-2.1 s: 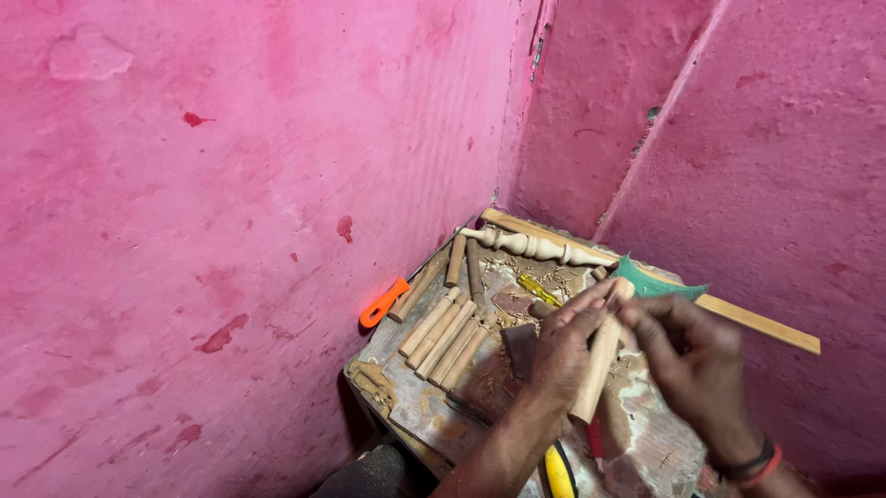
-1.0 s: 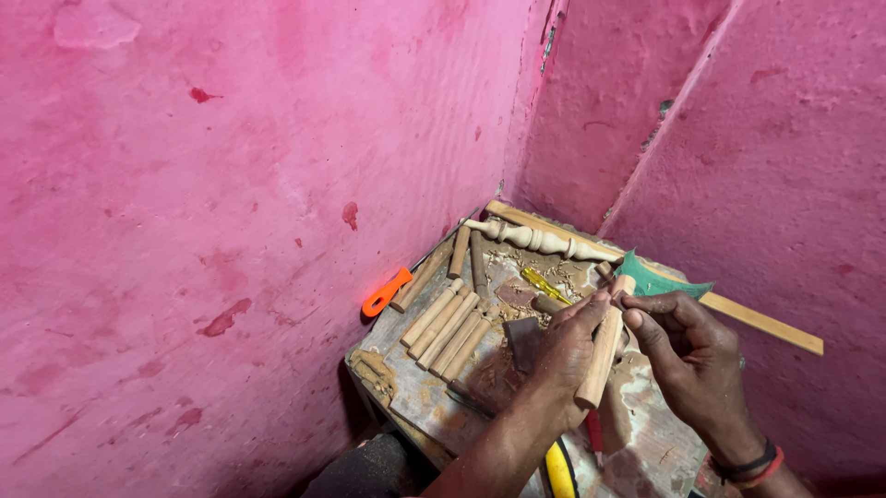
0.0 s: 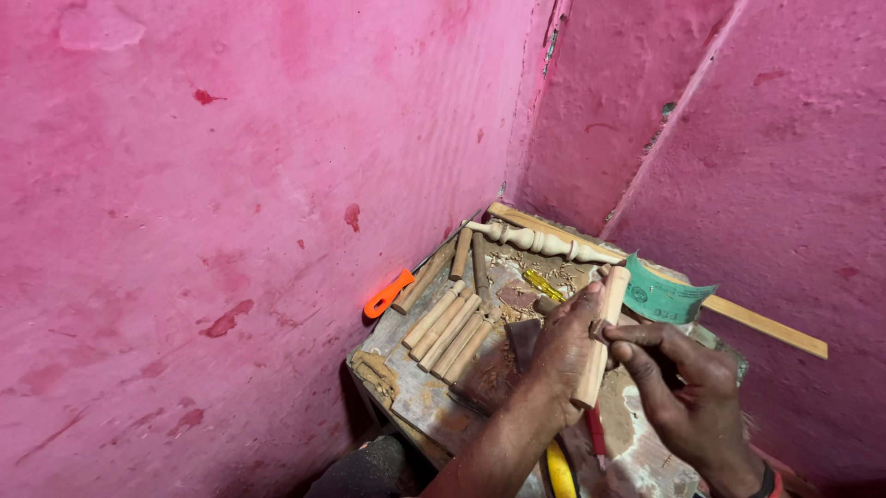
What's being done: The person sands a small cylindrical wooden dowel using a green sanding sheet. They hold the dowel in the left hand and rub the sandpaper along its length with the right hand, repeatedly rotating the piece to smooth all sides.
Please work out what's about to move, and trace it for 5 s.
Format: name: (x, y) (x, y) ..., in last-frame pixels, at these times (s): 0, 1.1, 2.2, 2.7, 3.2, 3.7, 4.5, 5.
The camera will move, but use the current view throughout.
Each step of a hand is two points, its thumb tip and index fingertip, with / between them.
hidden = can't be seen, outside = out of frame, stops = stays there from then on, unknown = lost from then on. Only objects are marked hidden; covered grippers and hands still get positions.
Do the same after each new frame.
pale wooden dowel: (601, 338) (605, 344) (605, 347) (612, 349) (607, 343) (612, 347) (611, 354) (619, 357)
small brown sanding strip: (602, 331) (607, 333) (613, 327) (631, 287) (611, 331) (633, 300) (637, 284) (645, 292)
left hand: (589, 284)/(619, 288) (602, 286)/(626, 275) (607, 292)/(623, 278) (612, 296)/(628, 278) (606, 286)/(629, 270) (609, 294)/(632, 282) (616, 302)/(630, 285) (627, 309)/(639, 304)
right hand: (624, 331)/(616, 318) (624, 335)/(620, 321) (634, 330)/(624, 329) (646, 316)/(642, 297) (630, 335)/(624, 317) (639, 318)/(635, 305) (651, 304)/(647, 289) (664, 301)/(659, 286)

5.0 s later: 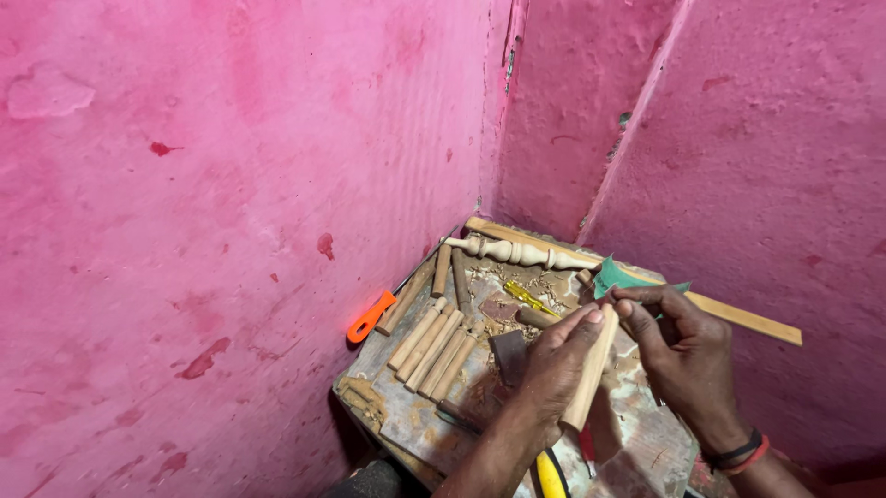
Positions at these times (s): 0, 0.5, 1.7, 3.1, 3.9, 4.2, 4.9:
pale wooden dowel: (591, 362) (582, 357) (577, 359) (576, 361) (572, 356) (579, 356) (582, 362)
small brown sanding strip: (609, 297) (598, 294) (592, 323) (598, 296) (579, 338) (586, 332) (594, 319)
left hand: (594, 316)/(607, 309) (579, 306)/(597, 289) (573, 309)/(590, 292) (581, 300)/(605, 301) (569, 298)/(594, 294) (576, 297)/(604, 295) (579, 308)/(599, 292)
right hand: (627, 305)/(622, 291) (610, 320)/(608, 308) (601, 331)/(595, 324) (609, 315)/(606, 297) (594, 339)/(588, 333) (601, 333)/(598, 315) (607, 323)/(604, 309)

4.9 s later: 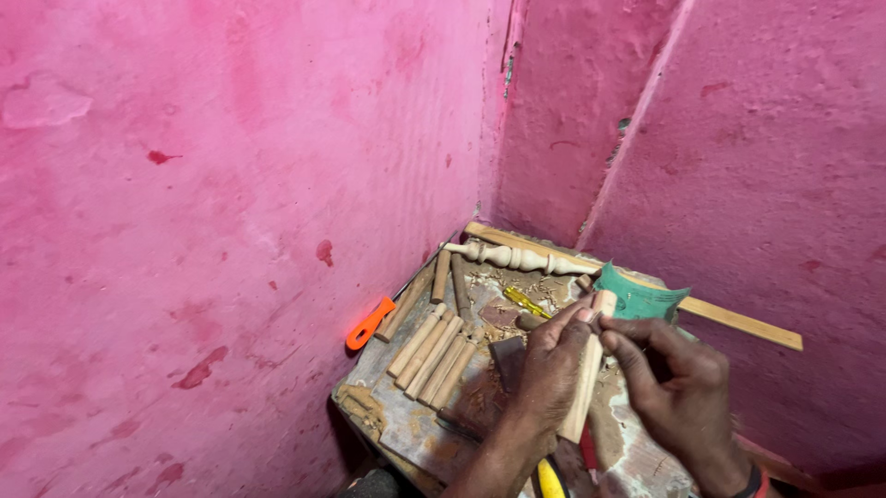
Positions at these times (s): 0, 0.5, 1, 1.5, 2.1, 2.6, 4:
small brown sanding strip: (599, 324) (608, 296) (589, 337) (604, 299) (611, 292) (586, 334) (598, 321)

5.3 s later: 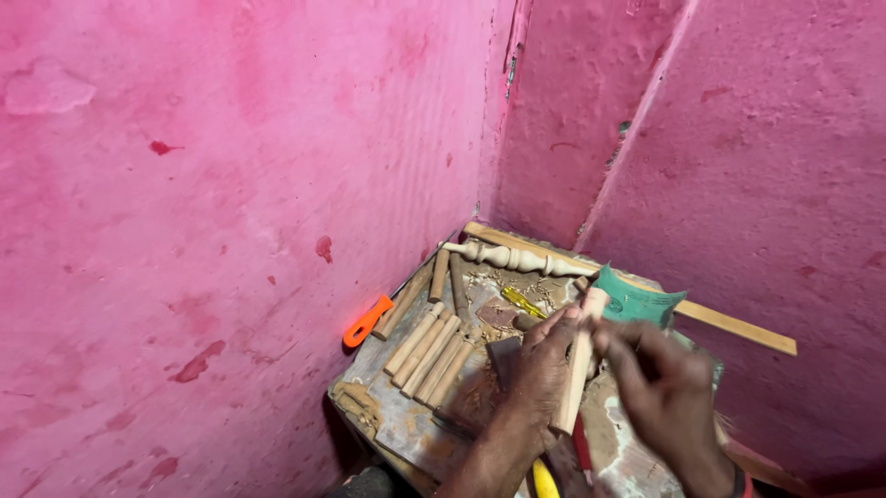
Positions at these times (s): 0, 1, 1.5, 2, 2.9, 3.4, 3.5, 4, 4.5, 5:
pale wooden dowel: (580, 360) (586, 367) (591, 364) (579, 367) (582, 360) (547, 341) (548, 342) (534, 318) (560, 312) (566, 318)
small brown sanding strip: (590, 326) (601, 319) (606, 300) (597, 313) (608, 295) (670, 291) (662, 288) (641, 286) (610, 301) (620, 296)
left hand: (575, 304)/(600, 306) (588, 312)/(608, 298) (587, 311)/(606, 296) (580, 312)/(602, 311) (582, 305)/(608, 313) (559, 316)/(565, 313) (558, 334)/(553, 314) (549, 318)/(532, 292) (570, 337)/(574, 304) (577, 337)/(583, 312)
right hand: (610, 329)/(605, 321) (617, 325)/(615, 314) (612, 317)/(614, 302) (611, 325)/(608, 313) (619, 317)/(616, 302) (672, 314)/(681, 280) (661, 308)/(669, 279) (636, 320)/(637, 273) (611, 325)/(605, 281) (616, 325)/(623, 272)

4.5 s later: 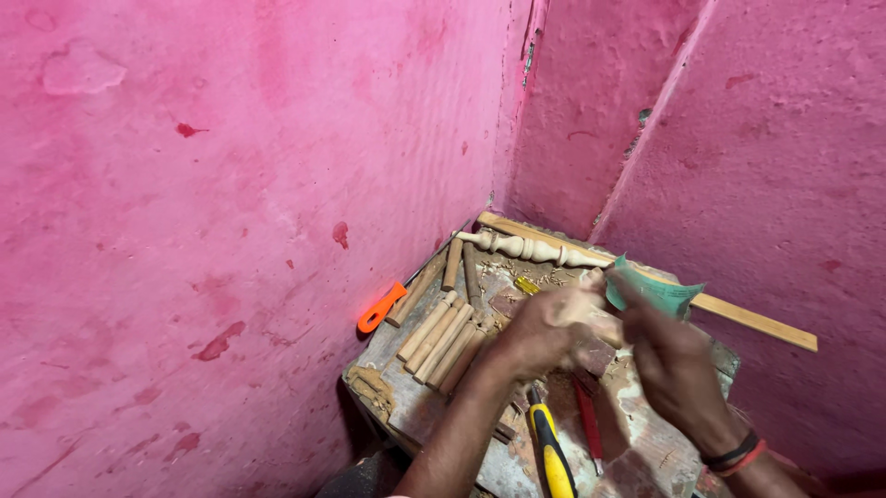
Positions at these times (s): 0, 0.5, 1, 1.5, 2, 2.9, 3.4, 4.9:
pale wooden dowel: (574, 304) (580, 309) (525, 283) (557, 284) (567, 297) (600, 321) (594, 335) (560, 346)
small brown sanding strip: (626, 293) (636, 289) (622, 307) (587, 351) (650, 320) (651, 282) (649, 285) (627, 302)
left hand: (584, 329)/(589, 296) (591, 329)/(598, 304) (539, 288)/(537, 270) (547, 267)/(583, 270) (557, 277)/(601, 283) (590, 300)/(619, 299) (611, 297)/(614, 315) (555, 305)/(570, 299)
right hand: (626, 317)/(621, 273) (631, 317)/(640, 264) (622, 327)/(618, 309) (592, 368)/(602, 369) (650, 322)/(652, 292) (635, 296)/(624, 278) (637, 282)/(618, 282) (631, 303)/(622, 272)

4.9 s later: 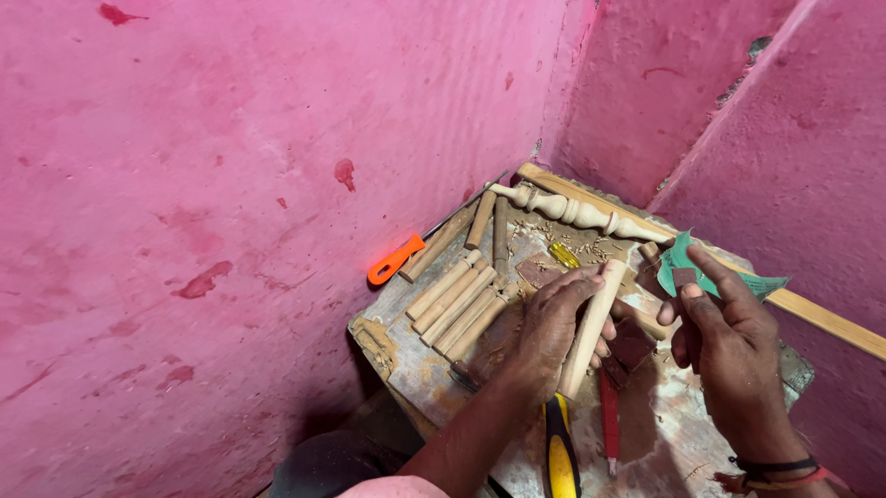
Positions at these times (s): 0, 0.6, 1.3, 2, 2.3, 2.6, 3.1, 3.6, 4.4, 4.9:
pale wooden dowel: (591, 329) (595, 328) (591, 323) (586, 320) (580, 311) (579, 305) (571, 306) (559, 302) stops
small brown sanding strip: (687, 288) (679, 288) (668, 291) (664, 299) (677, 309) (674, 313) (676, 304) (648, 307) (636, 309) (634, 302)
left hand: (593, 280)/(612, 274) (611, 287)/(614, 285) (608, 284)/(610, 293) (600, 266)/(598, 325) (579, 261)/(596, 310) (600, 274)/(613, 306) (631, 303)/(605, 284) (617, 294)/(606, 271) (610, 307)/(602, 293) (613, 308)/(601, 285)
right hand: (693, 291)/(686, 250) (686, 293)/(674, 263) (678, 294)/(663, 274) (675, 298)/(664, 277) (686, 297)/(669, 282) (681, 300)/(667, 279) (689, 299)/(671, 281) (660, 310)/(636, 285) (649, 322)/(630, 281) (647, 319)/(629, 279)

